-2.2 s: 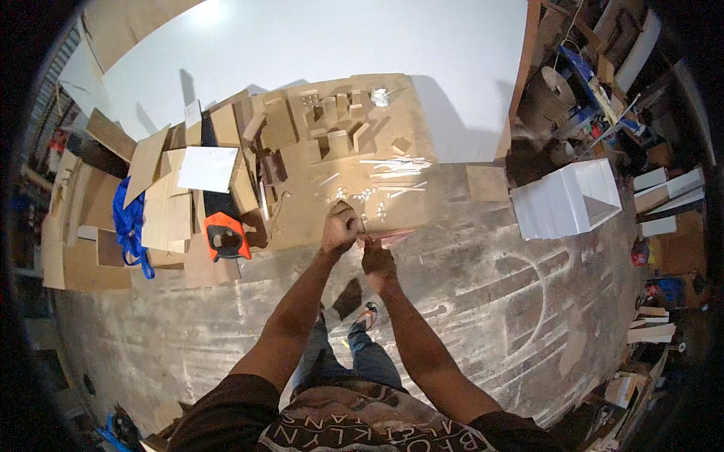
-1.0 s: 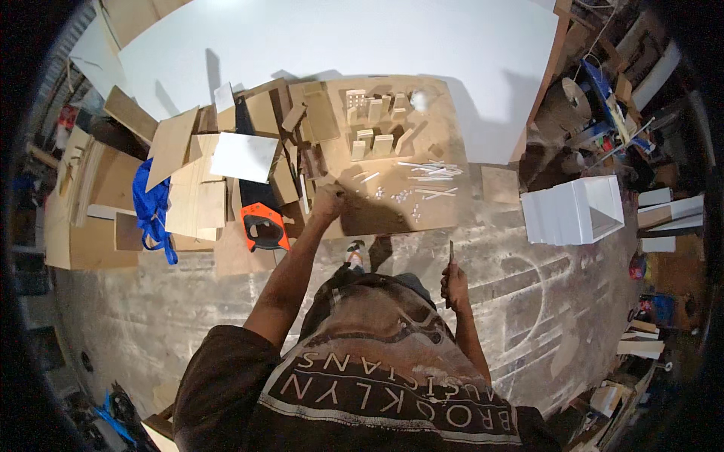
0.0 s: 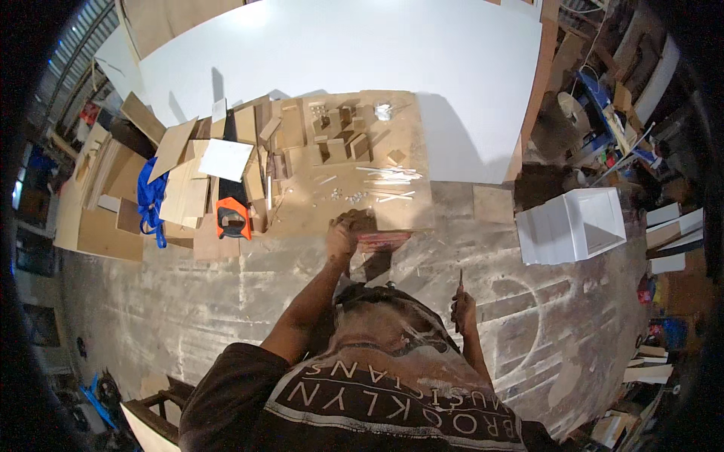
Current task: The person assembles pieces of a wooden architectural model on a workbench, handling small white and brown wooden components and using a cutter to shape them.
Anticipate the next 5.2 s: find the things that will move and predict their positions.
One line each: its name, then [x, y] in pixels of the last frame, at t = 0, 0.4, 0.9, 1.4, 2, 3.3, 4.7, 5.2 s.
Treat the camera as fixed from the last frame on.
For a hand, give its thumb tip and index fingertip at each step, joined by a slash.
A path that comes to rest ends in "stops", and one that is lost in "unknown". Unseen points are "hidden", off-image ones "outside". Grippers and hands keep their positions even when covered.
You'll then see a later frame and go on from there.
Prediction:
red-handled cutter knife: [460, 285] [452, 270] [411, 225] [416, 212] [407, 195] [396, 174] [400, 162] [400, 203]
thin white stick: [393, 195] [393, 195] [393, 195] [393, 195] [393, 195] [393, 195] [382, 193] [376, 206]
left hand: [351, 226]/[352, 221] [346, 214]/[347, 209] [298, 246]/[298, 249] [319, 236]/[320, 231] [381, 243]/[382, 213] [361, 220]/[348, 192] [376, 208]/[373, 198] [378, 223]/[375, 215]
right hand: [460, 286]/[451, 299] [452, 273]/[446, 285] [410, 234]/[410, 234] [402, 216]/[409, 213] [405, 197]/[407, 192] [396, 175]/[396, 168] [394, 171]/[400, 168] [395, 209]/[399, 202]

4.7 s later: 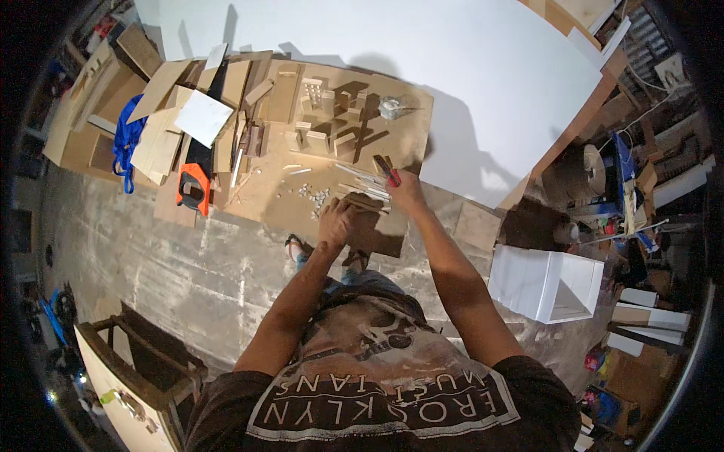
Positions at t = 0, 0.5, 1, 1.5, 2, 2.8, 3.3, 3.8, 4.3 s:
red-handled cutter knife: [393, 176] [376, 221] [387, 207] [376, 203] [383, 211] [352, 263] [371, 271] [359, 258] [383, 261]
thin white stick: [360, 206] [348, 219] hidden hidden hidden [334, 248] [329, 256] [333, 256] [340, 219]
left hand: [349, 218]/[350, 206] [346, 236]/[345, 226] [324, 242]/[322, 238] [318, 228]/[316, 223] [327, 228]/[326, 223] [338, 242]/[341, 246] [305, 243]/[307, 243] [324, 251]/[330, 245] [342, 227]/[347, 224]
right hand: [382, 183]/[390, 182] [369, 226]/[375, 219] [382, 209]/[387, 206] [375, 204]/[379, 198] [379, 216]/[385, 213] [351, 261]/[356, 259] [350, 261]/[350, 260] [344, 253]/[345, 257] [369, 256]/[372, 258]

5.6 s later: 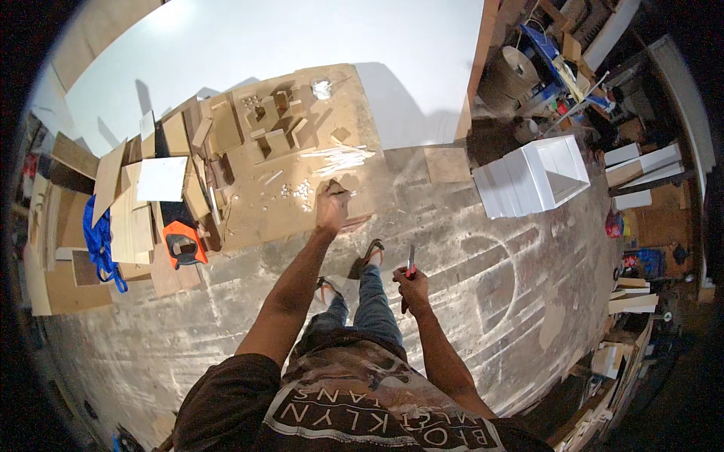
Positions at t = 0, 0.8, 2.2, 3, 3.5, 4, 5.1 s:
red-handled cutter knife: [409, 270] [398, 261] [359, 214] [359, 213] [357, 211] [355, 207] [367, 216]
right hand: [395, 272]/[397, 272] [391, 264]/[392, 260] [359, 217]/[362, 216] [359, 221]/[366, 218] [355, 215]/[363, 219] [351, 216]/[356, 217] [361, 219]/[370, 226]

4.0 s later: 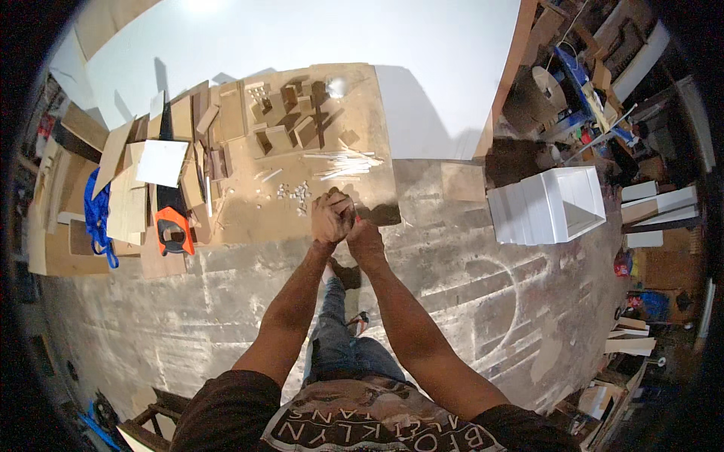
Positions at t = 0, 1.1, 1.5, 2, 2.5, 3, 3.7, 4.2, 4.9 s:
red-handled cutter knife: [356, 218] [368, 230] [385, 241] [377, 244] [361, 228] [364, 227] [360, 227] [358, 225] [364, 231]
left hand: [351, 208]/[350, 206] [343, 209]/[344, 207] [350, 212]/[349, 208] [349, 211]/[350, 207] [347, 213]/[351, 209] [350, 214]/[353, 208] [349, 223]/[354, 211] [354, 223]/[352, 207] [345, 210]/[349, 205]
right hand: [350, 227]/[356, 228] [360, 232]/[369, 240] [375, 246]/[382, 252] [370, 249]/[376, 252] [359, 234]/[365, 236] [362, 232]/[369, 232] [360, 231]/[365, 236] [353, 228]/[362, 240] [357, 232]/[367, 238]

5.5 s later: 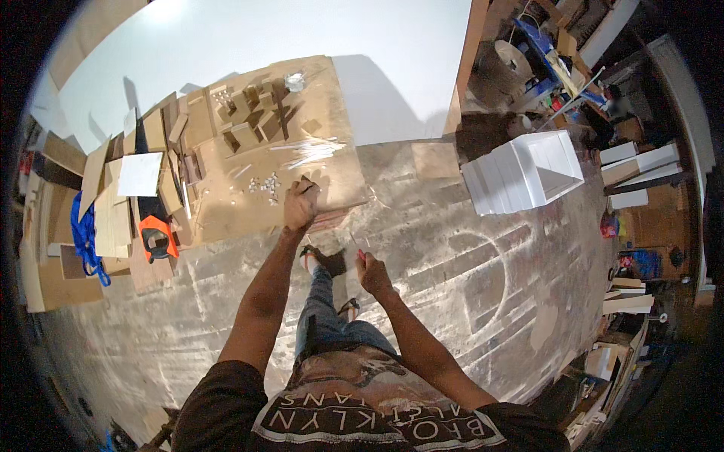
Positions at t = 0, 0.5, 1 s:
left hand: [316, 194]/[318, 189] [319, 193]/[320, 184] [320, 174]/[324, 166]

